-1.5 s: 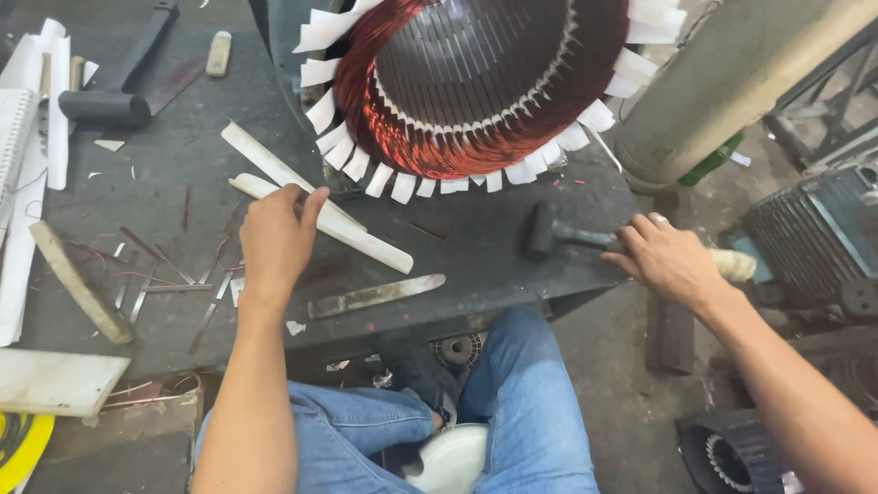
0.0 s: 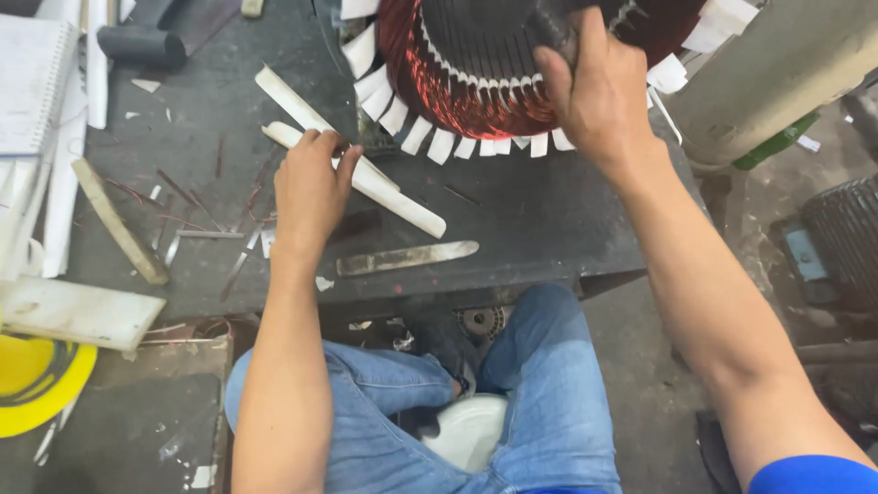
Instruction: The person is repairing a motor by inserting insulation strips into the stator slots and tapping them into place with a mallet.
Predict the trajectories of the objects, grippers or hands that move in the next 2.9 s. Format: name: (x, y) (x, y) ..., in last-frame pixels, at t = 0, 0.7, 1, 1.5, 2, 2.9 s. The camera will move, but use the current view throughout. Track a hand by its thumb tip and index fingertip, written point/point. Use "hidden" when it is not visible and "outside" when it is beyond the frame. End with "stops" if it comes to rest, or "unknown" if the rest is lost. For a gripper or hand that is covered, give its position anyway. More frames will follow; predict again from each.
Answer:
black rubber mallet with cream-wrapped handle end: (569, 41) (471, 180) (463, 195) (466, 201) (488, 141) (521, 179)
left hand: (357, 150)/(344, 157) (351, 152)/(339, 159) (350, 156)/(337, 163) (355, 160)/(343, 168) (354, 165)/(341, 171) (350, 173)/(332, 187)
right hand: (539, 64)/(569, 50) (483, 166)/(508, 135) (475, 218)/(498, 171) (481, 200)/(506, 171) (490, 177)/(520, 155) (524, 200)/(558, 173)

